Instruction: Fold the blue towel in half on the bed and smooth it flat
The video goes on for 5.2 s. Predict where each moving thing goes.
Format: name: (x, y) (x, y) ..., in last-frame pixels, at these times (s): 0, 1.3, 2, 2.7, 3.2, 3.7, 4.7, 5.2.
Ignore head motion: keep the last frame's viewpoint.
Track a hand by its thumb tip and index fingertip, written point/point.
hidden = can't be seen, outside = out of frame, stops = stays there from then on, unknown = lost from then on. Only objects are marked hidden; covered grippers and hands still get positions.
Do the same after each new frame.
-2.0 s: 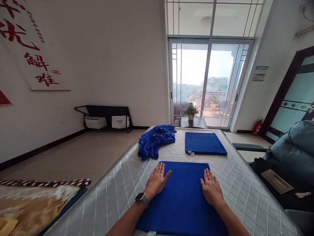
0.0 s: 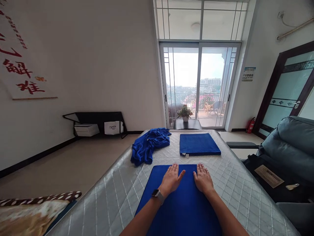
left hand: (183, 173)/(179, 165) (164, 171)/(159, 165) (165, 172)/(159, 165) (165, 173)/(159, 165) (164, 173)/(159, 165) (164, 173)/(159, 165) (204, 177)/(201, 168) (168, 173)/(164, 165)

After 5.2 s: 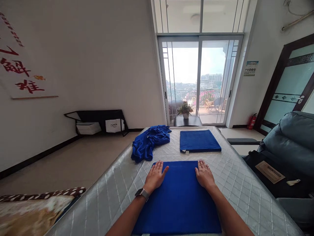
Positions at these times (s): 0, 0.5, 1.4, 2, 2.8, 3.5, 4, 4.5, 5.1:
left hand: (168, 170)/(164, 162) (164, 169)/(159, 162) (162, 168)/(158, 162) (162, 168)/(158, 162) (168, 166)/(161, 160) (179, 176)/(176, 167) (163, 176)/(158, 166) stops

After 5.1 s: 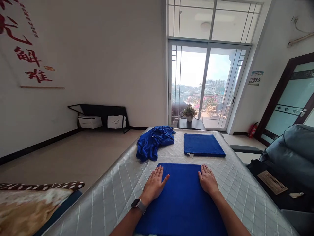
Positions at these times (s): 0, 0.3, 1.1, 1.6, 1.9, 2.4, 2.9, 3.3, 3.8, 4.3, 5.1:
left hand: (168, 178)/(163, 167) (175, 172)/(167, 164) (178, 171)/(174, 163) (168, 170)/(163, 163) (166, 169)/(162, 163) (166, 169)/(162, 162) (166, 169)/(162, 162) (167, 169)/(162, 161) (208, 185)/(202, 174) (172, 179)/(167, 168) (168, 178)/(161, 169)
right hand: (199, 173)/(202, 166) (199, 173)/(202, 166) (200, 173)/(201, 166) (199, 173)/(202, 166) (199, 173)/(202, 166) (199, 173)/(202, 165) (200, 177)/(203, 169) (200, 180)/(203, 172) (202, 183)/(203, 172) unknown

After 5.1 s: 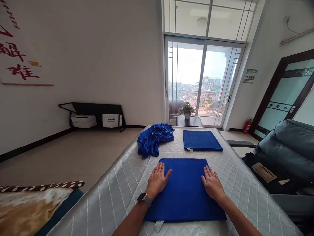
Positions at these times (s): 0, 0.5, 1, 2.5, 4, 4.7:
left hand: (170, 172)/(163, 164) (181, 175)/(177, 165) (197, 189)/(194, 175) (167, 191)/(161, 177) (168, 214)/(167, 192) (208, 188)/(203, 173)
right hand: (202, 177)/(204, 168) (202, 183)/(205, 173) (202, 184)/(204, 174) (205, 202)/(208, 188) (203, 187)/(204, 177) (203, 182)/(200, 173)

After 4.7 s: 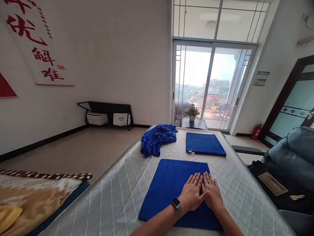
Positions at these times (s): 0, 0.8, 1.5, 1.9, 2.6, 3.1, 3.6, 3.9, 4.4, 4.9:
left hand: (207, 194)/(203, 178) (165, 179)/(162, 167) (165, 178)/(162, 168) (170, 177)/(166, 167) (190, 170)/(185, 162) (171, 167)/(165, 159) stops
right hand: (203, 188)/(200, 178) (201, 184)/(204, 174) (199, 170)/(202, 163) (200, 170)/(203, 163) (200, 170)/(202, 163) (200, 170)/(202, 163) (200, 171)/(202, 163) (200, 171)/(202, 163) (199, 174)/(202, 166) (199, 171)/(202, 165)

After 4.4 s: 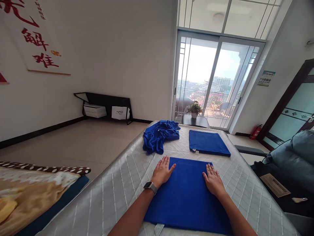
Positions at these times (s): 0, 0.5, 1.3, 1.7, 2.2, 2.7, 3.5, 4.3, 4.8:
left hand: (175, 165)/(170, 158) (175, 165)/(170, 157) (174, 167)/(169, 158) (191, 168)/(185, 159) (200, 172)/(194, 164) (177, 166)/(170, 158) (176, 165)/(170, 158) (176, 166)/(170, 158) (193, 171)/(189, 162)
right hand: (204, 174)/(207, 166) (205, 171)/(207, 165) (205, 171)/(207, 164) (205, 171)/(207, 164) (205, 171)/(207, 164) (205, 171)/(207, 164) (205, 171)/(208, 164) (206, 180)/(209, 171) (207, 180)/(209, 171)

